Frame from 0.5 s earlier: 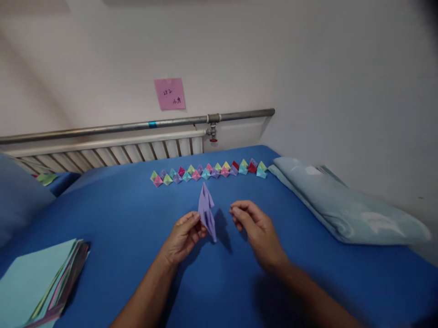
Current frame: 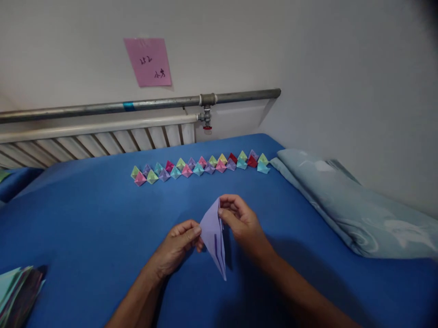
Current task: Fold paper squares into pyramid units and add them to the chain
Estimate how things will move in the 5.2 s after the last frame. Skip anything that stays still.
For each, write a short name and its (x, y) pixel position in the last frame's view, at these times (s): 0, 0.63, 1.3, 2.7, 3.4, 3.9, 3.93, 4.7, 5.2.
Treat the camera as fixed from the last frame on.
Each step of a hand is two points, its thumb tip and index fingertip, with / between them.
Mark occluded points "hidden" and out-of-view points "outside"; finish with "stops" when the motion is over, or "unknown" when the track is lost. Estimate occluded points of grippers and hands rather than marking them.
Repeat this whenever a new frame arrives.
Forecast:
lavender folded paper: (214, 235) (212, 230) (206, 239) (199, 240) (198, 244) (198, 246) (198, 247) (201, 258) (202, 257)
left hand: (202, 226)/(200, 237) (203, 227)/(204, 218) (199, 235)/(200, 225) (198, 229)/(194, 233) (194, 225)/(193, 239) (194, 236)/(191, 234) (192, 237)/(189, 233) (188, 267)/(201, 257) (189, 272)/(196, 259)
right hand: (219, 209)/(218, 202) (212, 225)/(207, 217) (206, 225)/(203, 226) (207, 220)/(203, 219) (199, 234)/(204, 238) (204, 237)/(200, 236) (204, 238)/(201, 239) (215, 256)/(206, 258) (217, 258)/(207, 257)

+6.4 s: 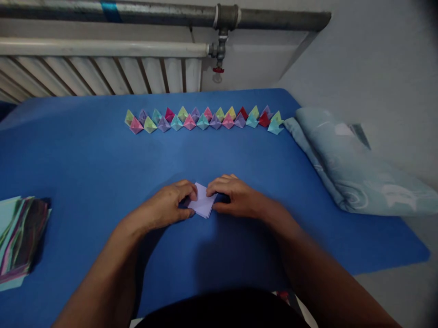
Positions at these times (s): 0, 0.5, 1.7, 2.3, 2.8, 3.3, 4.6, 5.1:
left hand: (189, 210)/(195, 203) (192, 200)/(191, 203) (199, 202)/(211, 199) (194, 199)/(202, 198) (197, 213)/(199, 201) (198, 208)/(198, 200) (191, 203)/(194, 201) (191, 199)/(191, 202)
right hand: (214, 205)/(208, 200) (213, 195)/(212, 199) (210, 191)/(216, 195) (218, 191)/(218, 189) (211, 203)/(206, 201) (206, 206)/(199, 199) (202, 201)/(199, 202) (200, 197)/(202, 201)

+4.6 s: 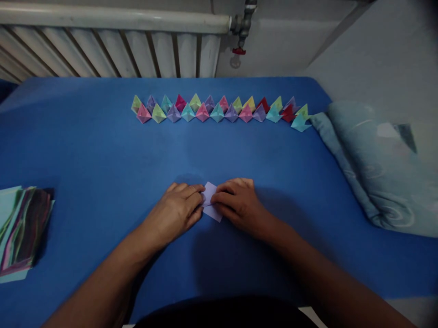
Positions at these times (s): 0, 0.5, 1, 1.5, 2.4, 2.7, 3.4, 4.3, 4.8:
lavender folded paper: (210, 201) (210, 201) (210, 202) (210, 201) (214, 201) (213, 200) (222, 187) (216, 184) (215, 191)
left hand: (202, 205)/(205, 203) (203, 201)/(202, 203) (203, 198)/(198, 203) (203, 197)/(195, 200) (204, 193)/(205, 194) (206, 194)/(214, 182) (217, 189)/(202, 187) (212, 178)/(207, 183) (215, 187)/(207, 193)
right hand: (215, 203)/(210, 203) (213, 199)/(214, 202) (212, 197)/(215, 201) (215, 198)/(206, 197) (217, 183)/(213, 174) (234, 175)/(230, 167) (250, 165)/(240, 167) (217, 187)/(222, 191) (216, 193)/(215, 195)

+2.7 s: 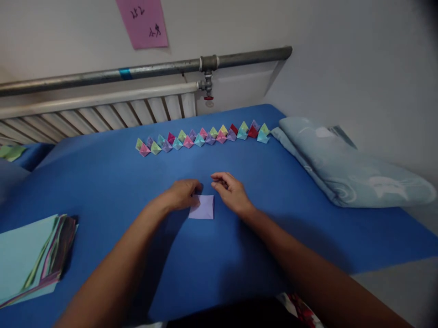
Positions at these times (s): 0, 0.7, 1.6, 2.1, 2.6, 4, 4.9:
lavender folded paper: (202, 207) (204, 192) (198, 190) (198, 196) (198, 198) (200, 191) (194, 198)
left hand: (196, 202)/(201, 192) (199, 194)/(189, 195) (193, 186)/(193, 191) (196, 191)/(193, 199) (200, 199)/(198, 198) (201, 201)/(201, 200) (181, 192)/(183, 196)
right hand: (213, 183)/(210, 178) (221, 173)/(217, 176) (200, 193)/(204, 196) (199, 197)/(199, 199) (199, 198)/(201, 202) (201, 193)/(202, 195) (200, 194)/(201, 199)

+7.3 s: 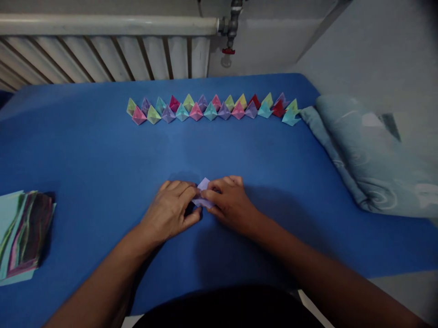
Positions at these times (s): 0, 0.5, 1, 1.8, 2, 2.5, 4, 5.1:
left hand: (199, 206)/(200, 196) (195, 205)/(198, 193) (199, 205)/(201, 200) (195, 197)/(199, 195) (196, 197)/(198, 196) (197, 200)/(200, 196) (200, 188)/(193, 195) (199, 187)/(192, 194)
right hand: (205, 203)/(200, 196) (207, 195)/(204, 196) (208, 195)/(205, 197) (209, 198)/(204, 198) (212, 199)/(204, 194) (223, 195)/(219, 198) (216, 189)/(222, 196) (208, 196)/(209, 194)

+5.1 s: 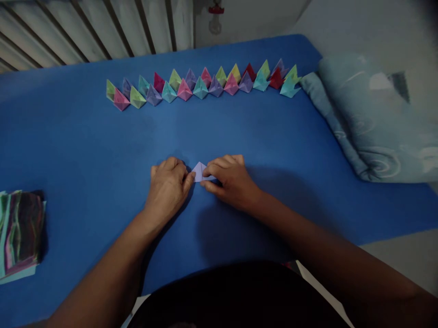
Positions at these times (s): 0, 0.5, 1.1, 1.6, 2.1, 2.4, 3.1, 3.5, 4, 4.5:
left hand: (193, 172)/(187, 180) (193, 172)/(188, 180) (193, 171)/(187, 180) (196, 172)/(199, 171) (194, 177)/(203, 170) (195, 177)/(202, 171) (195, 177)/(200, 169) stops
right hand: (203, 180)/(204, 178) (203, 178)/(205, 178) (204, 176)/(207, 180) (205, 175)/(207, 181) (206, 173)/(205, 175) (198, 175)/(202, 173) (201, 173)/(202, 170) (205, 174)/(203, 171) (230, 172)/(229, 167) (233, 167)/(231, 166)

